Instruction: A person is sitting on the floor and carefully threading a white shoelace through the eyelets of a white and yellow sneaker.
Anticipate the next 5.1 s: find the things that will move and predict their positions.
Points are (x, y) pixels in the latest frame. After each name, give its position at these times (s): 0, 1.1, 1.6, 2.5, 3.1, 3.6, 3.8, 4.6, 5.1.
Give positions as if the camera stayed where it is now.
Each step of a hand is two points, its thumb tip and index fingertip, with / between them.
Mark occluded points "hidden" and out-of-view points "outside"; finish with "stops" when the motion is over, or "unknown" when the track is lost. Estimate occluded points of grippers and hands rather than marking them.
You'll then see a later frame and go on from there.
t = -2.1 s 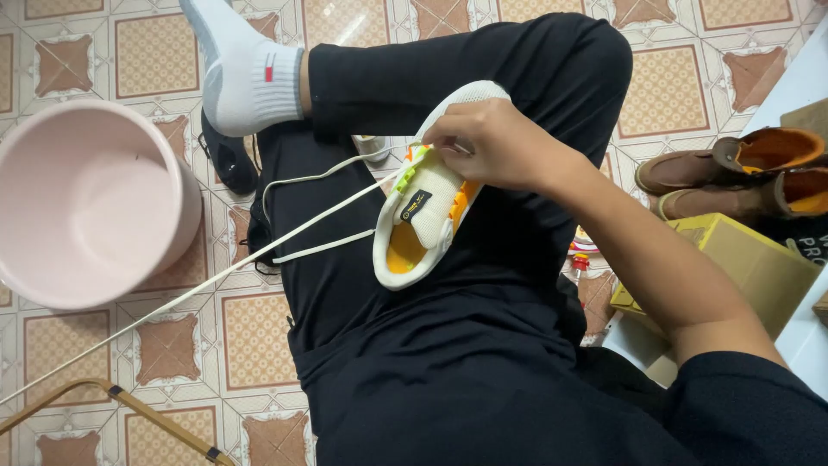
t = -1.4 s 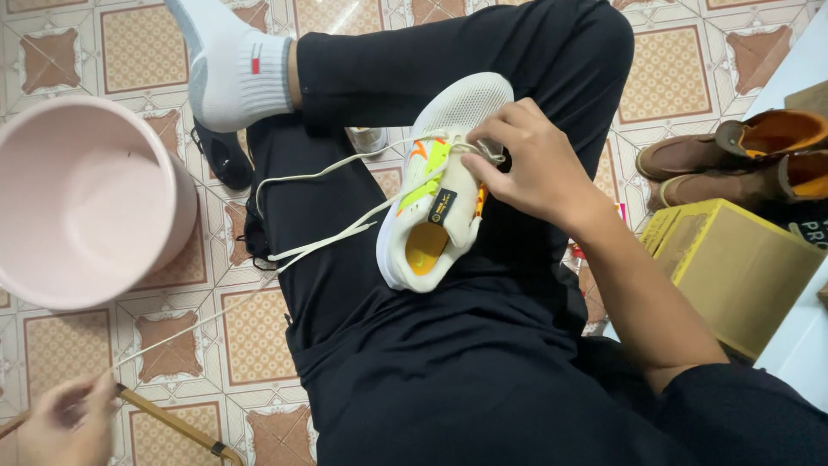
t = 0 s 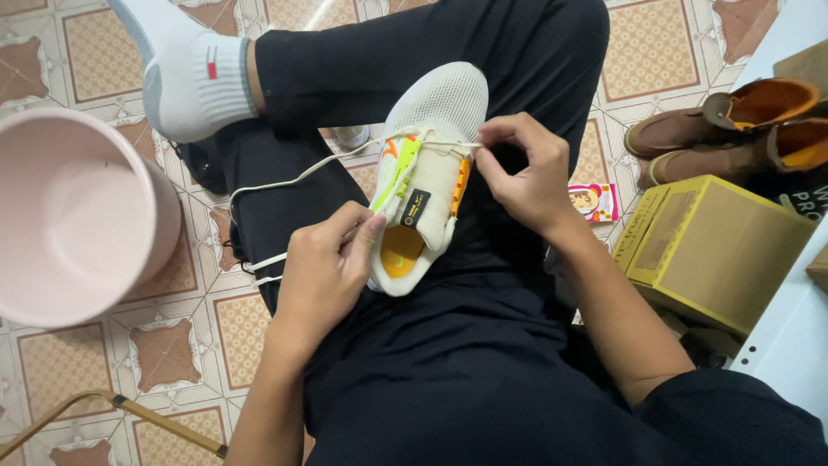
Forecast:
white sneaker with yellow and orange trim: (428, 179) (425, 174) (428, 176) (422, 181) (405, 199) (424, 209) (421, 213) (348, 243) (348, 243)
white shoelace: (395, 184) (397, 190) (397, 198) (391, 225) (371, 169) (424, 116) (493, 61) (520, 13) (432, 67)
left hand: (380, 216)/(377, 235) (378, 227)/(384, 245) (366, 258)/(372, 276) (313, 282)/(310, 275) (349, 278)/(347, 273) (419, 218)/(413, 199) (435, 164)/(426, 126) (291, 44)/(283, 14) (230, 67)/(223, 42)
right hand: (475, 145)/(479, 134) (459, 183)/(464, 145) (450, 193)/(462, 135) (442, 148)/(438, 125) (423, 156)/(426, 152) (482, 64)/(483, 100) outside outside outside

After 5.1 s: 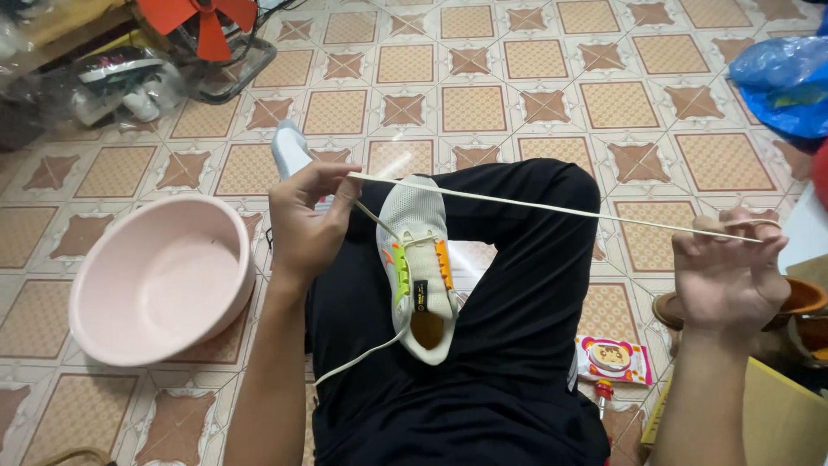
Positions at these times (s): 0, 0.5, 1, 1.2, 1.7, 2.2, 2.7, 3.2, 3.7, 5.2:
white sneaker with yellow and orange trim: (418, 268) (418, 268) (418, 268) (418, 268) (418, 268) (418, 268) (383, 267) (376, 270) (382, 272) (400, 276)
white shoelace: (479, 198) (462, 217) (427, 250) (384, 246) (339, 247) (373, 256) (367, 254) (370, 262) (365, 265) (364, 274)
left hand: (360, 182)/(361, 169) (341, 215)/(348, 184) (294, 256)/(296, 251) (268, 230)/(268, 224) (229, 215)/(220, 200) (405, 308)/(400, 302) (460, 305)/(451, 280) (462, 298)/(467, 292) (467, 299)/(470, 297) (474, 315)/(475, 310)
right hand: (774, 241)/(770, 242) (765, 242)/(759, 239) (630, 268)/(633, 265) (565, 299)/(565, 298) (497, 282)/(493, 273) (446, 247)/(438, 225) (445, 244)/(443, 234) (448, 240)/(452, 233) (449, 242)/(453, 238) (451, 247)/(444, 251)

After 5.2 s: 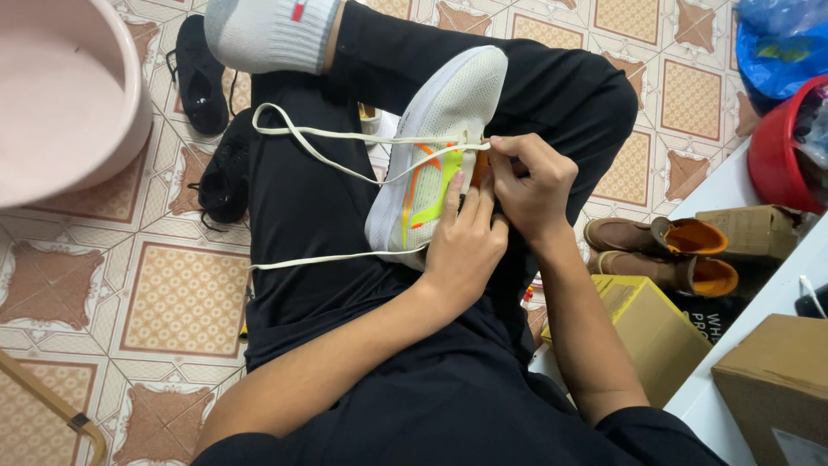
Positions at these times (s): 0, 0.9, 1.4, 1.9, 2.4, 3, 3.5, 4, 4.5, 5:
white sneaker with yellow and orange trim: (433, 158) (442, 151) (445, 146) (448, 147) (445, 146) (477, 145) (470, 153) (472, 154) (476, 152) (481, 155)
white shoelace: (375, 141) (387, 143) (390, 138) (391, 141) (389, 147) (459, 164) (455, 182) (451, 193) (442, 184) (448, 185)
left hand: (484, 221)/(491, 217) (476, 234)/(491, 214) (533, 305)/(540, 254) (478, 177)/(498, 182) (482, 148)/(495, 159) (501, 192)/(510, 213) (503, 198)/(516, 218) (498, 200)/(506, 231) (507, 210)/(504, 206) (494, 199)/(496, 196)
right hand: (496, 139)/(491, 141) (500, 139)/(501, 130) (497, 134)/(499, 128) (498, 142)/(499, 131) (497, 141)/(494, 134) (511, 165)/(519, 162) (512, 188)/(517, 178) (510, 196)/(503, 182) (508, 182)/(505, 181) (506, 184)/(510, 186)

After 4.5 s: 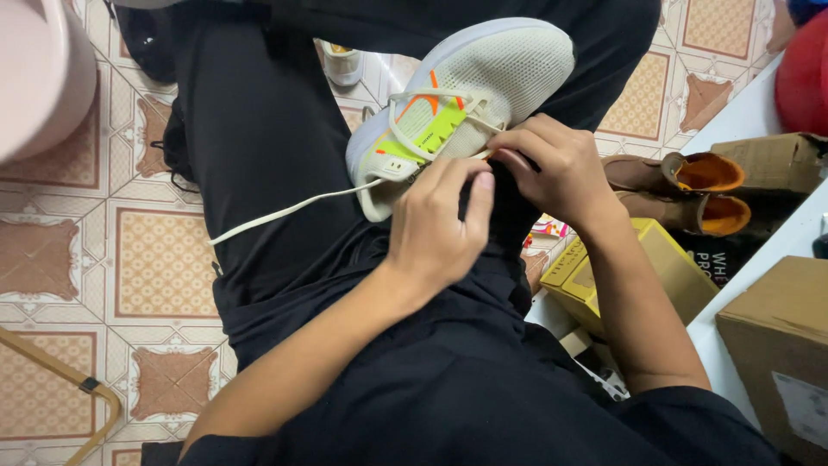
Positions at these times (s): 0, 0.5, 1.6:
white sneaker with yellow and orange trim: (453, 114) (459, 117) (486, 105)
white shoelace: (420, 150) (427, 150) (451, 135)
left hand: (492, 181)/(489, 174) (480, 165)/(483, 159) (467, 188)/(465, 188)

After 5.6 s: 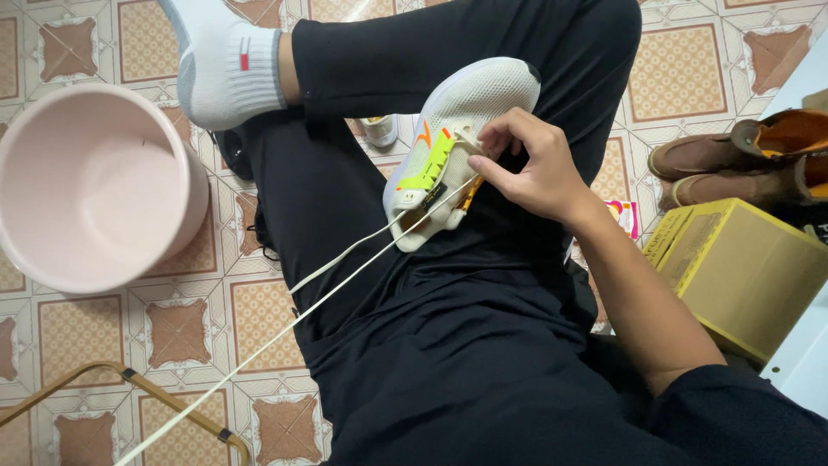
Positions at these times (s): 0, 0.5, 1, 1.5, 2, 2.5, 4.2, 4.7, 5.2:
white shoelace: hidden hidden (413, 230) (444, 203) (435, 226) (419, 242) (533, 173) (534, 179) (534, 187)
right hand: (472, 161)/(483, 144) (476, 161)/(490, 133) (482, 158)/(486, 149) (478, 157)/(487, 148) (480, 150)/(482, 146) (429, 247)/(428, 224) unknown

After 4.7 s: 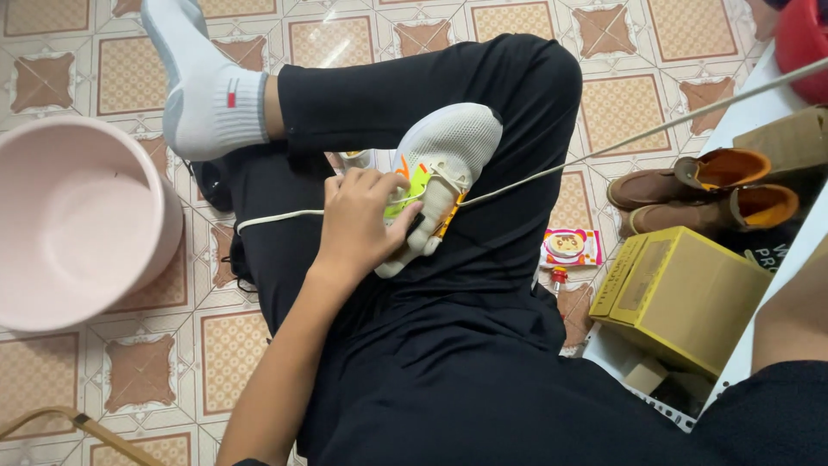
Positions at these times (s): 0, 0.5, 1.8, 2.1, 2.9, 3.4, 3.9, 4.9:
white shoelace: (500, 205) (500, 211) (407, 178) (412, 177) (407, 168) (399, 166) stops
left hand: (416, 207)/(406, 188) (404, 188)/(400, 188) (409, 194)/(414, 181) (404, 185)/(418, 173) (396, 181)/(409, 180) (402, 193)/(401, 173) (396, 177)/(406, 173) (401, 176)/(409, 173)

